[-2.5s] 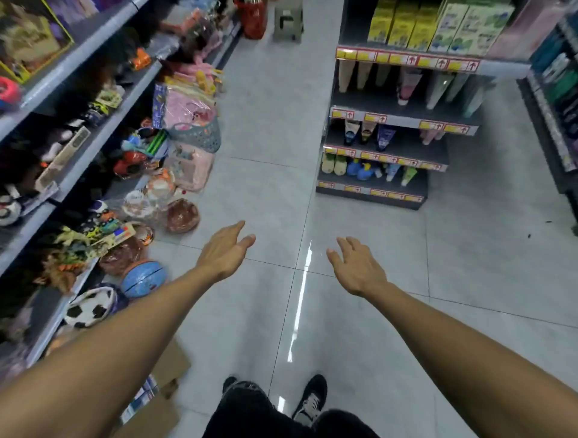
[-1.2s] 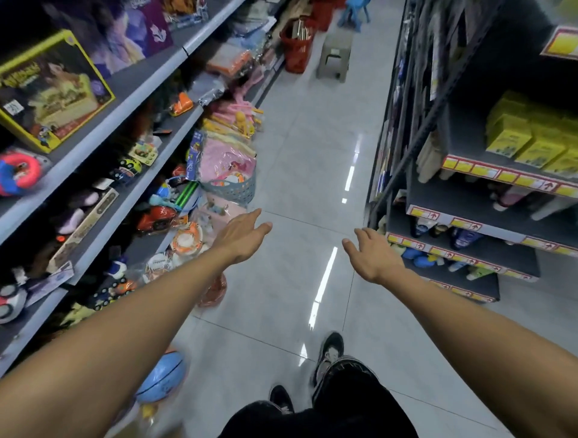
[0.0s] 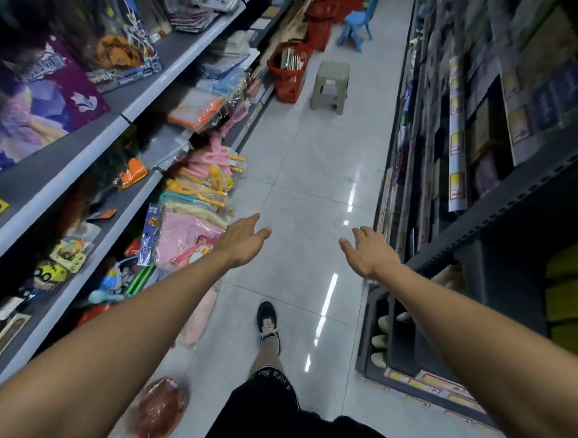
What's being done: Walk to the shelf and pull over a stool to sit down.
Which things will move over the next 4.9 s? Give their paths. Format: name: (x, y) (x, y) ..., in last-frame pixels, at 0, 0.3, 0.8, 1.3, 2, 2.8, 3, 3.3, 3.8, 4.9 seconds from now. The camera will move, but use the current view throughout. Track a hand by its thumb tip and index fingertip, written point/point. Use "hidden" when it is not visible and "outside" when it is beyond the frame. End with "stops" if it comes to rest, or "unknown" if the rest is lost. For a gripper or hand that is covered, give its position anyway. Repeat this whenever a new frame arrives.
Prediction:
left hand: (268, 227)/(257, 213) (267, 159)/(260, 153) (283, 109)/(278, 105) (333, 61)/(326, 60) (346, 27)/(340, 28) outside outside outside outside outside
right hand: (343, 238)/(356, 231) (330, 175)/(345, 173) (338, 123)/(351, 126) (381, 74)/(390, 81) (383, 38)/(390, 45) outside/(389, 7) outside/(393, 0) outside outside outside

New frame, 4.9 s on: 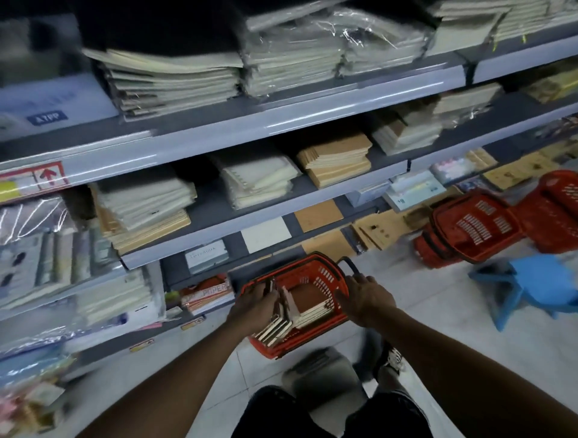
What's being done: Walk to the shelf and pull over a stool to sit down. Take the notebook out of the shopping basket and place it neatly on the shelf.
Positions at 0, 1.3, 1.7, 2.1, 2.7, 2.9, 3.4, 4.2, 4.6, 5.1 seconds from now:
black A5 notebook with cream band: hidden (262, 309) (262, 313) (261, 317) (261, 302) (247, 286) (209, 258) (207, 261) (215, 273) (215, 273)
left hand: (273, 288)/(270, 289) (260, 296)/(256, 298) (256, 307)/(254, 312) (250, 317)/(252, 319) (246, 318)/(244, 310) (230, 305)/(233, 293) (191, 263)/(190, 257) (195, 264)/(190, 259) (195, 279)/(188, 272) (242, 307)/(245, 303)
right hand: (333, 289)/(347, 282) (288, 290)/(292, 284) (269, 297)/(273, 304) (271, 304)/(272, 308) (277, 301)/(272, 295) (266, 283)/(264, 267) (226, 245)/(221, 238) (217, 251)/(217, 242) (232, 254)/(230, 247) (264, 292)/(270, 286)

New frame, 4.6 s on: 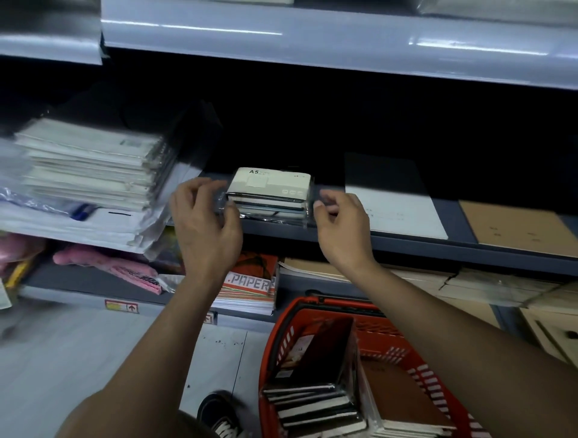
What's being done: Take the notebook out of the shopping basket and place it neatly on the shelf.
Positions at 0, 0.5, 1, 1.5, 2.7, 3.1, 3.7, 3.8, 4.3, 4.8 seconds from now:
black diary with orange and white label: (314, 356) (314, 356) (313, 363) (342, 338) (276, 172) (277, 171) (278, 184) stops
left hand: (228, 203)/(225, 185) (283, 325)/(292, 320) (291, 373)/(298, 383) (305, 362)/(305, 358) (243, 174)/(244, 164) (265, 190)/(249, 169) (248, 210)/(238, 182) (251, 220)/(244, 192) (281, 303)/(282, 287) (309, 364)/(306, 379)
right hand: (319, 202)/(321, 191) (338, 322)/(353, 319) (343, 360)/(346, 363) (376, 348)/(380, 338) (306, 174)/(307, 165) (286, 194)/(312, 163) (309, 215)/(329, 185) (317, 229)/(334, 199) (345, 312)/(354, 297) (331, 360)/(336, 360)

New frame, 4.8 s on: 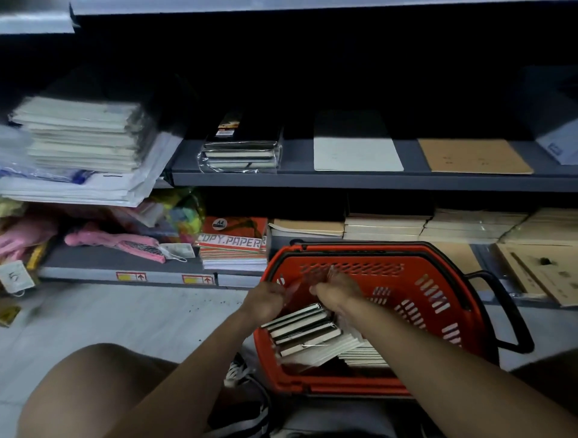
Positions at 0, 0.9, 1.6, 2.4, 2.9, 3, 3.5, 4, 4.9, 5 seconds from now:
black diary with orange and white label: (301, 296) (316, 289) (323, 205) (236, 109) (239, 119) (238, 120) (241, 124) stops
left hand: (291, 291)/(291, 305) (305, 292)/(300, 302) (268, 251)/(273, 217) (199, 117)/(200, 101) (229, 139)/(217, 119) (229, 145)/(215, 121) (216, 144)/(193, 122) (231, 191)/(233, 171) (307, 282)/(305, 293) (306, 287)/(308, 296)
right hand: (310, 287)/(315, 287) (328, 296)/(324, 293) (356, 226)/(355, 209) (260, 113)/(278, 101) (253, 139)/(271, 110) (256, 140)/(273, 109) (274, 150)/(287, 121) (302, 190)/(309, 174) (311, 289)/(320, 288) (312, 288)/(322, 284)

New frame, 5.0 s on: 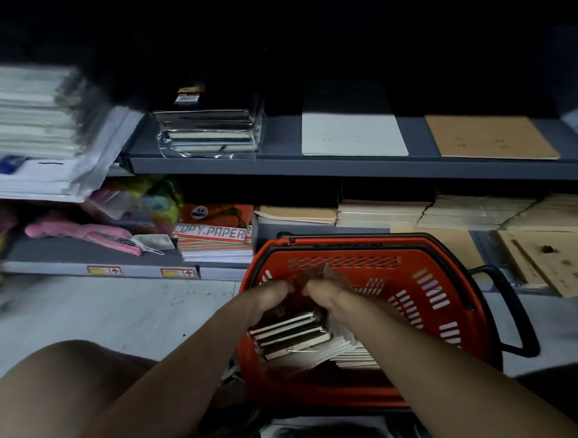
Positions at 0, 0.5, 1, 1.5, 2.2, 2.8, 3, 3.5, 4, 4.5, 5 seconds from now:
black diary with orange and white label: (294, 301) (313, 296) (331, 268) (295, 149) (207, 83) stops
left hand: (294, 287)/(296, 295) (295, 294)/(296, 297) (283, 298)/(303, 275) (224, 198)/(222, 152) (174, 101)/(172, 74) (190, 112)/(169, 74) (190, 107)/(169, 74) (179, 137)/(149, 94) (232, 235)/(229, 214) (288, 294)/(289, 299) (294, 290)/(290, 297)
right hand: (300, 289)/(312, 282) (337, 281)/(341, 281) (363, 274)/(365, 257) (340, 186)/(343, 135) (248, 84)/(244, 72) (233, 101)/(249, 71) (232, 102)/(250, 72) (269, 134)/(283, 106) (310, 216)/(313, 207) (320, 284)/(320, 296) (299, 300)/(317, 290)

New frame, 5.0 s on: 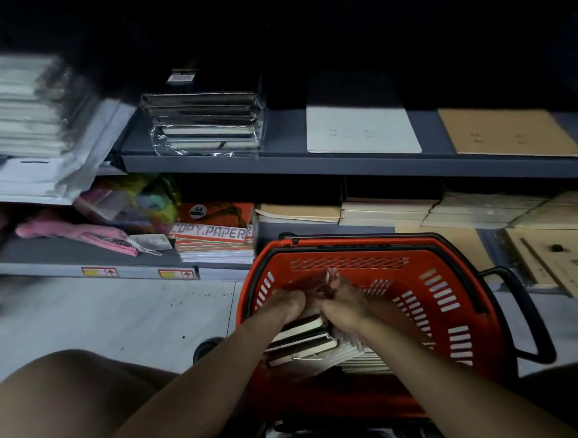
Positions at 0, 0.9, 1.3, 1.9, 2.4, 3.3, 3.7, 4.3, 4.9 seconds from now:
black A5 notebook with cream band: (303, 312) (321, 302) (322, 250) (213, 72) (194, 63) stops
left hand: (298, 294)/(294, 301) (288, 317)/(292, 308) (261, 285)/(262, 242) (163, 87)/(144, 58) (144, 62)/(150, 54) (169, 111)/(124, 69) (180, 174)/(154, 127) (265, 278)/(273, 259) (295, 294)/(298, 297)
right hand: (304, 305)/(322, 294) (357, 287)/(366, 271) (366, 252)/(386, 223) (269, 68)/(283, 39) (210, 80)/(241, 75) (249, 130)/(276, 88) (292, 185)/(308, 154) (339, 285)/(344, 260) (314, 296)/(333, 288)

